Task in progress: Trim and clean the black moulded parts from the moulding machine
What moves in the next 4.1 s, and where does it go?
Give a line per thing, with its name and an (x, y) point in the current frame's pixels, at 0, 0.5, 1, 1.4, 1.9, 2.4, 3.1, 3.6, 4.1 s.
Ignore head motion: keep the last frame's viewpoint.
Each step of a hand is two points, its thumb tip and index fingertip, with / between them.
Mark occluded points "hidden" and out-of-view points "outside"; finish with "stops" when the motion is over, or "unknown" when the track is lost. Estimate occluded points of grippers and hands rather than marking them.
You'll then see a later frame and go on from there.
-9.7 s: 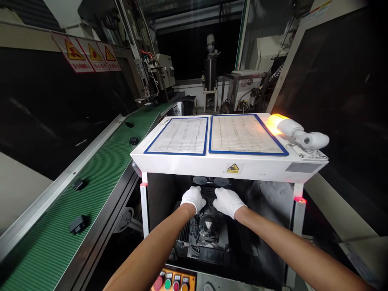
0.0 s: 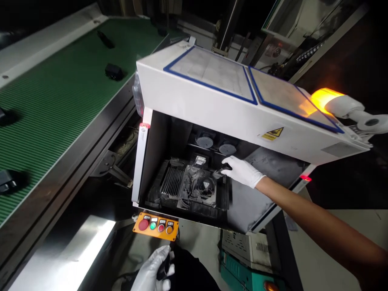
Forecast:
black moulded plastic housing: (164, 268) (179, 256) (186, 229) (207, 168) (214, 176) (207, 158) (208, 163) (208, 160) (208, 158)
left hand: (173, 247)/(170, 248) (187, 235)/(184, 242) (191, 209)/(189, 220) (210, 159)/(211, 159) (215, 168)/(214, 165) (202, 161)/(210, 159) (203, 161)/(208, 160) (212, 162)/(204, 155) (211, 157)/(203, 157)
right hand: (224, 172)/(223, 163) (223, 171)/(223, 164) (220, 171)/(222, 164) (229, 172)/(233, 155) (217, 187)/(220, 166) (218, 201)/(217, 186) (224, 220)/(219, 210) (217, 226)/(210, 216) (216, 228)/(209, 219)

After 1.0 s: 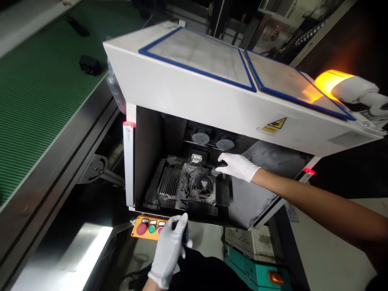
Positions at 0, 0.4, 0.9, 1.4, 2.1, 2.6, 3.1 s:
black moulded plastic housing: (183, 234) (201, 168) (210, 177) (202, 155) (205, 161) (204, 158) (204, 156)
left hand: (187, 212)/(186, 224) (204, 159)/(206, 157) (210, 168)/(210, 163) (197, 160)/(206, 157) (199, 159)/(204, 158) (208, 160)/(200, 152) (208, 154)/(198, 154)
right hand: (218, 169)/(219, 161) (227, 171)/(230, 152) (213, 188)/(217, 165) (217, 202)/(214, 186) (223, 220)/(218, 209) (216, 227)/(210, 217) (216, 229)/(208, 220)

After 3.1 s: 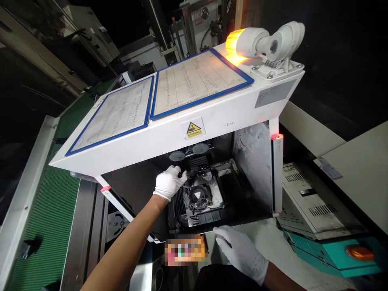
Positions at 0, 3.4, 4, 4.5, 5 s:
right hand: (220, 238)/(213, 230) outside/(177, 277) outside outside outside

